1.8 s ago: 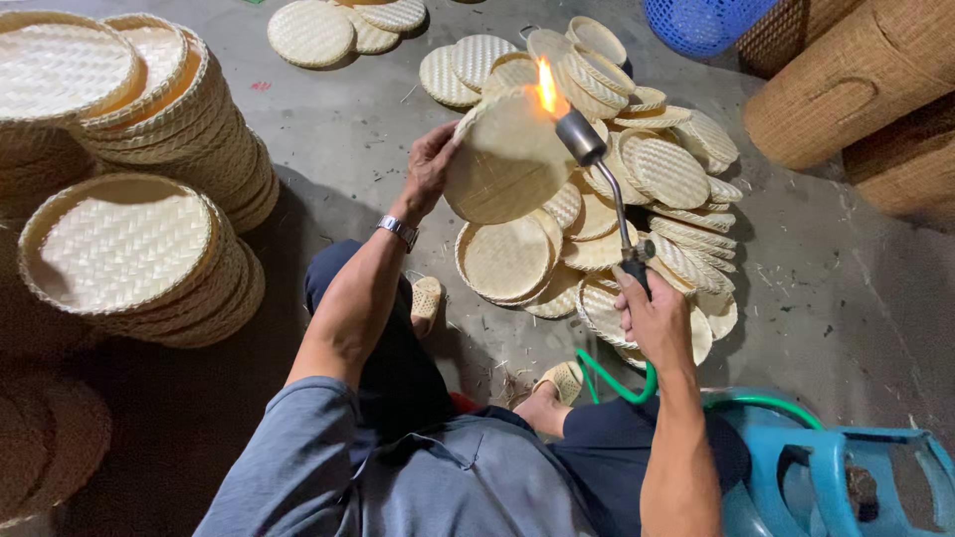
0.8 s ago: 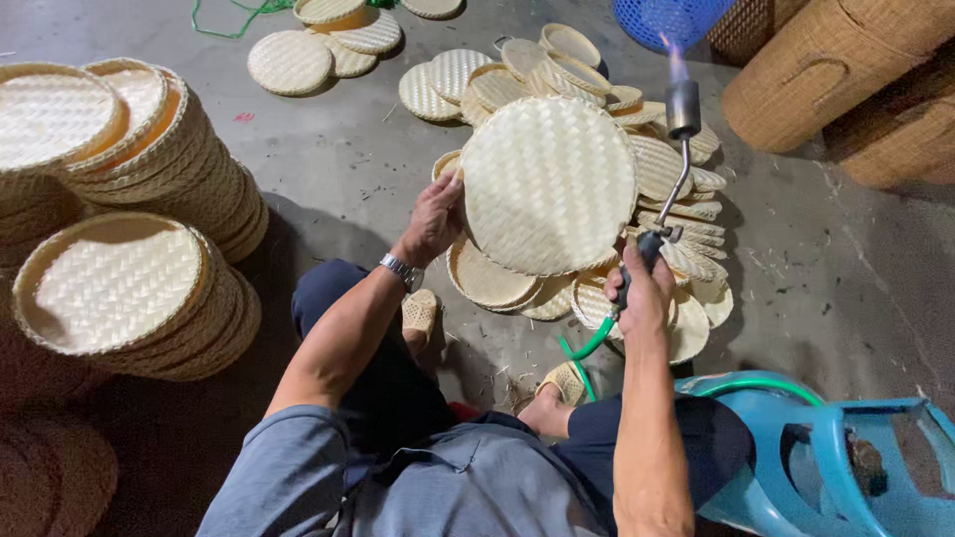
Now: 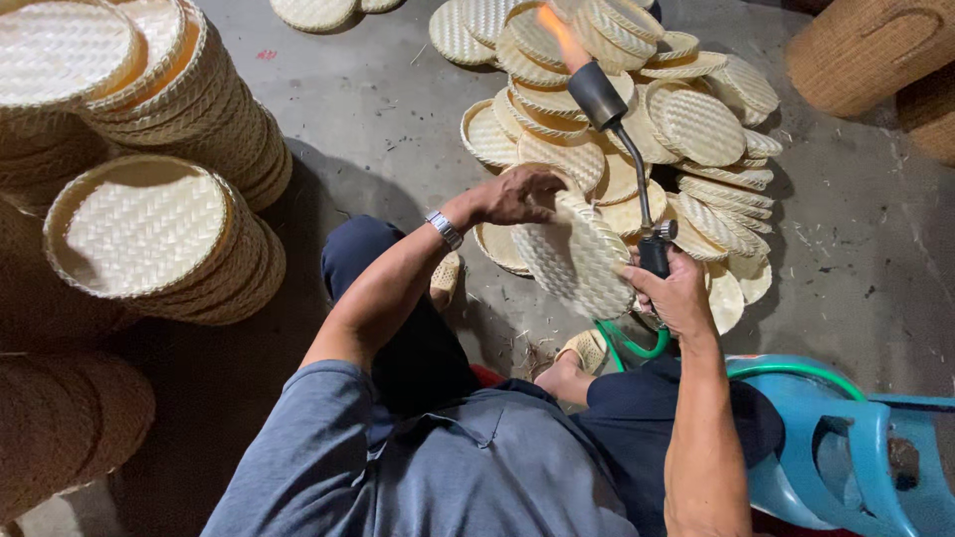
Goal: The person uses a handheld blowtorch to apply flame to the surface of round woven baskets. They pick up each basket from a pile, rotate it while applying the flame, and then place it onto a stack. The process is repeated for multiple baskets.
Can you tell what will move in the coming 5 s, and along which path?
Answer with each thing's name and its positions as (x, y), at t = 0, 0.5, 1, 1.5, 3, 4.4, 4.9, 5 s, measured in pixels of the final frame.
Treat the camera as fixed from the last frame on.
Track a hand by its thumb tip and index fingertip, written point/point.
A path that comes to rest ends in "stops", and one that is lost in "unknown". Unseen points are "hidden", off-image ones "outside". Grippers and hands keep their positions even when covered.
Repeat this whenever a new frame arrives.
gas blowtorch with green hose: (640, 172) (611, 207) (619, 200) (654, 190) (627, 201) (662, 188) (664, 192) (651, 199)
round woven basket: (575, 251) (481, 137) (508, 131) (519, 135) (475, 73) (509, 114) (515, 106) (497, 109)
left hand: (555, 223)/(557, 189) (500, 154)/(490, 146) (491, 144)/(482, 134) (459, 118)/(467, 111) (391, 91)/(401, 82) (429, 95)/(441, 86) (489, 143)/(492, 131) (501, 163)/(506, 154)
right hand: (625, 269)/(634, 261) (637, 293)/(643, 300) (637, 277)/(646, 284) (657, 274)/(663, 295) (633, 285)/(635, 301) (666, 261)/(667, 283) (662, 277)/(662, 292) (662, 281)/(659, 297)

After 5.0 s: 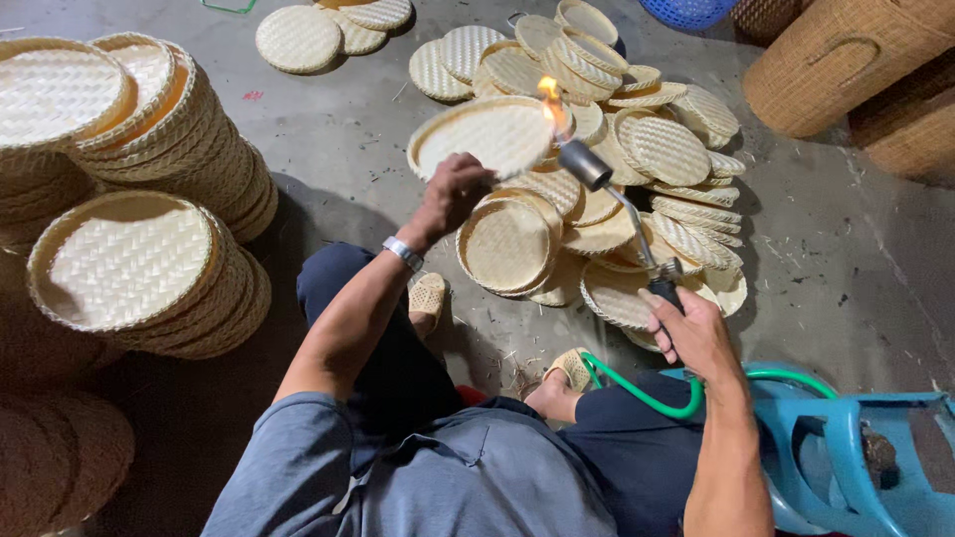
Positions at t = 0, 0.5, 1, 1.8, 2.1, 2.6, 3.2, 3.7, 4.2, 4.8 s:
gas blowtorch with green hose: (633, 218) (640, 200) (600, 187) (667, 176) (666, 198) (662, 221) (593, 242) (574, 262) (587, 248) (598, 211)
round woven basket: (482, 140) (520, 143) (510, 143) (548, 205) (563, 269) (552, 263) (528, 176) (519, 132) (506, 124) (511, 141)
left hand: (489, 191)/(493, 181) (509, 237)/(519, 227) (509, 235)/(519, 222) (553, 304)/(569, 278) (516, 210)/(505, 174) (496, 231)/(488, 232) (481, 206)/(475, 197) (466, 186)/(460, 178) (461, 186)/(455, 178) (467, 192)/(462, 183)
right hand: (648, 296)/(647, 311) (642, 268)/(643, 288) (603, 253)/(611, 273) (607, 247)/(622, 251) (631, 283)/(647, 283) (650, 294)/(648, 307) (593, 310)/(597, 322) (589, 322)/(595, 328) (604, 303)/(611, 300) (603, 271)/(610, 284)

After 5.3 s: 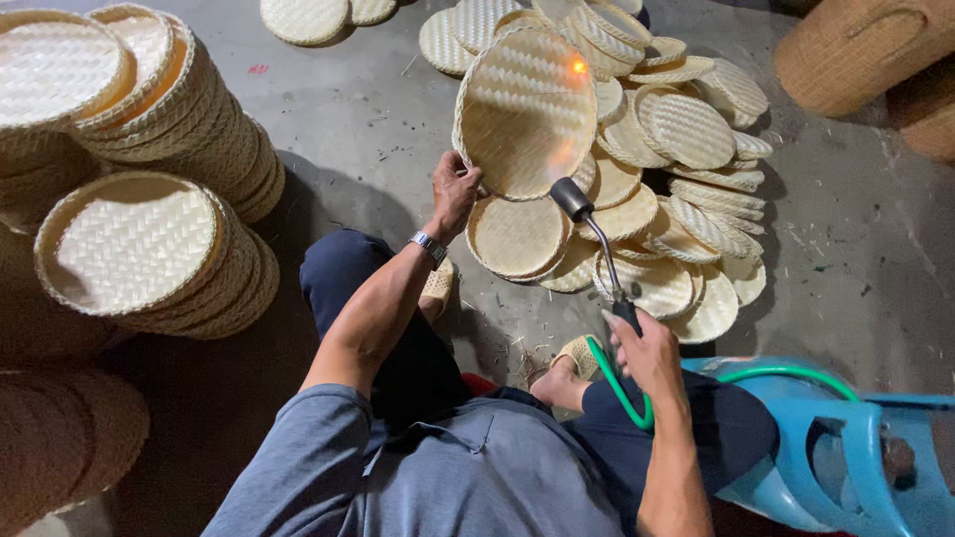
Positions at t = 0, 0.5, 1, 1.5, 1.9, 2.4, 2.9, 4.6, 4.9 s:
gas blowtorch with green hose: (604, 249) (581, 223) (663, 203) (614, 163) (655, 174) (639, 180) (667, 203) (667, 178) (721, 197)
round woven basket: (525, 113) (536, 124) (545, 122) (551, 132) (548, 128) (416, 44) (131, 187) (138, 230) (138, 230)
left hand: (476, 168)/(473, 161) (481, 171)/(480, 161) (486, 167)/(485, 158) (490, 169)/(488, 160) (487, 169)/(486, 159) (365, 131)/(364, 125) (127, 275)/(136, 275) (230, 244)/(211, 243) (453, 128)/(431, 111)
right hand: (613, 316)/(613, 325) (595, 289)/(595, 300) (652, 272)/(646, 289) (610, 235)/(610, 253) (623, 243)/(621, 263) (638, 262)/(641, 277) (663, 266)/(649, 292) (629, 262)/(637, 275) (681, 237)/(687, 248)

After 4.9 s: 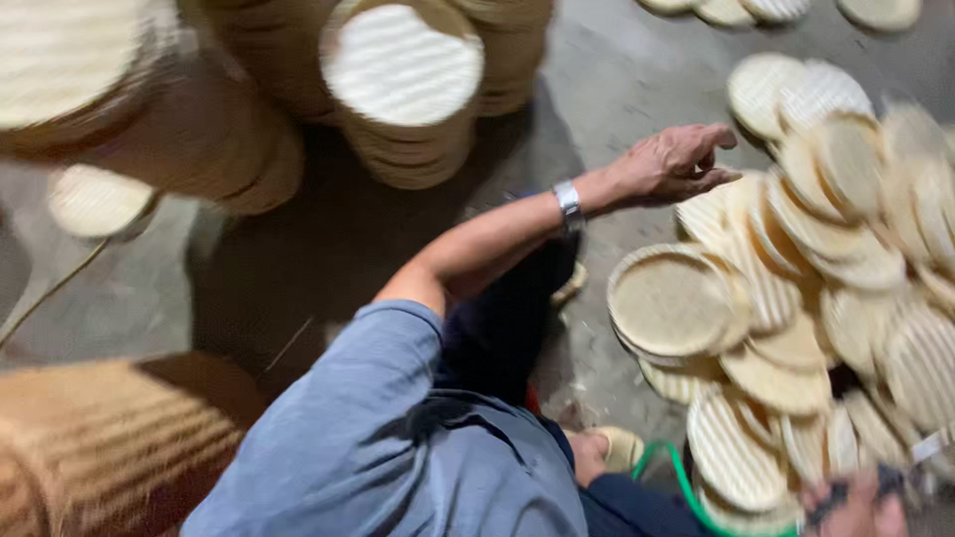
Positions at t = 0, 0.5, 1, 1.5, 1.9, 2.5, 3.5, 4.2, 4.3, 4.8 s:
gas blowtorch with green hose: (922, 450) outside outside (867, 331) (842, 312) (801, 334) (819, 368) (890, 373) (892, 374) (917, 355)
round woven basket: (668, 301) (668, 301) (678, 302) (698, 281) (782, 196) (794, 136) (820, 164) (813, 187) (810, 189) (791, 209)
left hand: (727, 179)/(719, 148) (666, 300)/(668, 263) (667, 264)/(672, 240) (649, 263)/(644, 262) (714, 173)/(708, 161) (711, 140)/(702, 131) (709, 160)/(707, 154) (703, 172)/(701, 163) (703, 173)/(702, 163) (704, 182)/(694, 175)
right hand: (835, 443)/(830, 457) (906, 493)/(901, 499) (890, 453)/(893, 454) (814, 388)/(801, 398) (792, 391)/(780, 404) (773, 416)/(761, 431) (766, 434)/(748, 439) (830, 436)/(805, 448) (835, 436)/(809, 448) (856, 420)/(830, 430)

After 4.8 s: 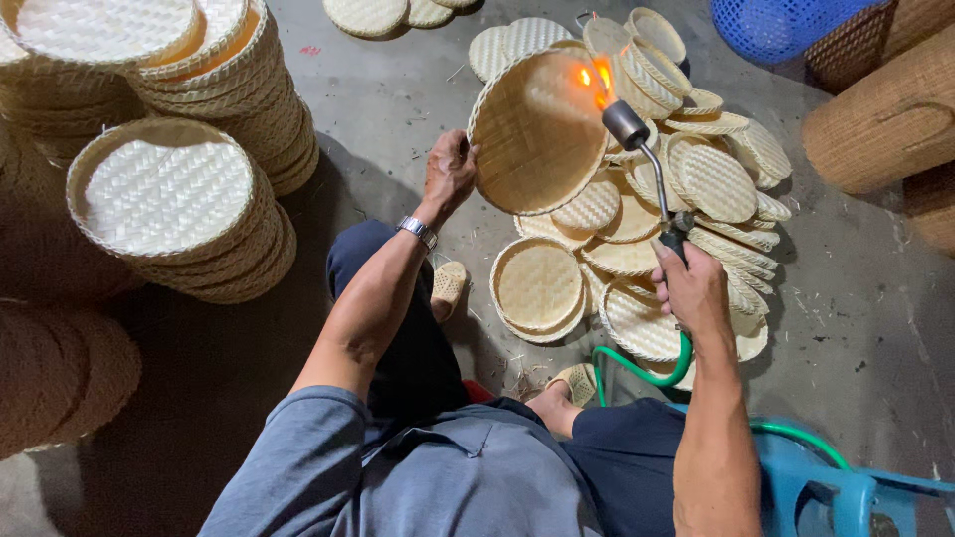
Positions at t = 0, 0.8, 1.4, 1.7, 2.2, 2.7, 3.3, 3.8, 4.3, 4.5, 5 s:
gas blowtorch with green hose: (660, 179) (629, 227) (732, 205) (735, 229) (664, 235) (594, 263) (570, 278) (574, 274) (594, 259) (600, 262) (629, 241)
round woven basket: (539, 131) (543, 118) (610, 190) (597, 267) (566, 317) (556, 207) (516, 136) (515, 132) (518, 135) (519, 134) (522, 143)
left hand: (476, 146)/(467, 145) (477, 144)/(471, 147) (533, 223)/(533, 225) (534, 212)/(523, 182) (560, 258)/(572, 233) (504, 174)/(507, 159) (457, 144)/(461, 131) stops
right hand: (659, 246)/(654, 264) (630, 287)/(626, 304) (646, 257)/(659, 265) (664, 298)/(683, 298) (642, 321)/(651, 312) (623, 330)/(616, 346) (595, 341)/(595, 342) (599, 335)/(604, 340) (613, 314)/(619, 317) (620, 315)/(625, 324) (643, 299)/(645, 314)

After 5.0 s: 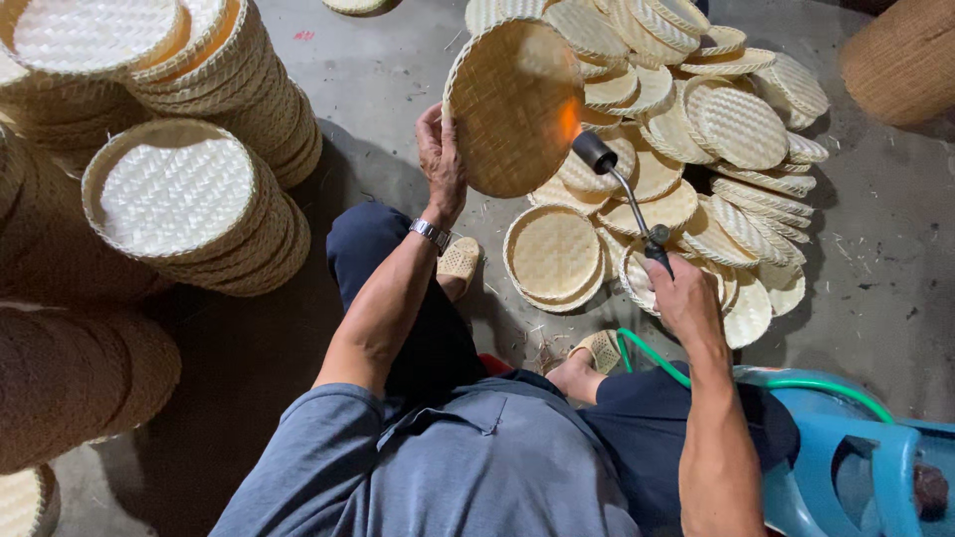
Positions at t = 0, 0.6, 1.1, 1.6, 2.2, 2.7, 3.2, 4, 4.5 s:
gas blowtorch with green hose: (633, 201) (648, 186) (627, 179) (639, 225) (659, 231) (685, 241) (626, 219) (664, 202) (660, 232)
round woven basket: (513, 107) (516, 129) (534, 171) (531, 215) (526, 187) (493, 165) (526, 173) (547, 147) (530, 108)
left hand: (447, 116)/(446, 104) (449, 121)/(448, 118) (471, 147)/(466, 124) (516, 189)/(519, 169) (504, 178)/(497, 160) (501, 184)/(500, 179) (501, 156)/(499, 153) (469, 128)/(483, 137) (443, 121)/(450, 123)
right hand: (650, 261)/(653, 275) (661, 252)/(656, 264) (644, 245)/(640, 258) (663, 286)/(658, 305) (671, 301)/(664, 317) (686, 305)/(678, 323) (635, 286)/(631, 309) (678, 278)/(667, 297) (673, 303)/(665, 327)

